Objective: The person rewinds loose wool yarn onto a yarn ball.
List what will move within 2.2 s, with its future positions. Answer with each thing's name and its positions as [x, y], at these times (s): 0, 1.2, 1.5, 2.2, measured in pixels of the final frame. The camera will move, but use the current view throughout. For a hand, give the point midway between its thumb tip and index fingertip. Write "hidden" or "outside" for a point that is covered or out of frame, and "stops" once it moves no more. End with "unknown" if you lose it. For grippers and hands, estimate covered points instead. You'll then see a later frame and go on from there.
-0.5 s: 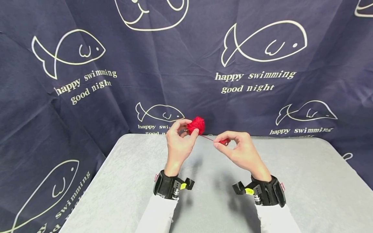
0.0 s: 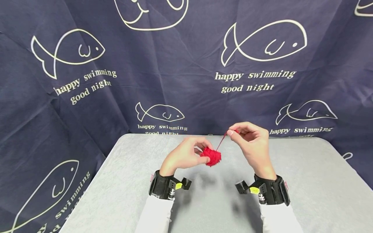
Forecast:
red yarn ball: [212, 157] [194, 120] [206, 132] [217, 154]
left hand: [209, 155] [189, 122] [202, 132] [213, 150]
right hand: [228, 132] [210, 152] [216, 145] [219, 143]

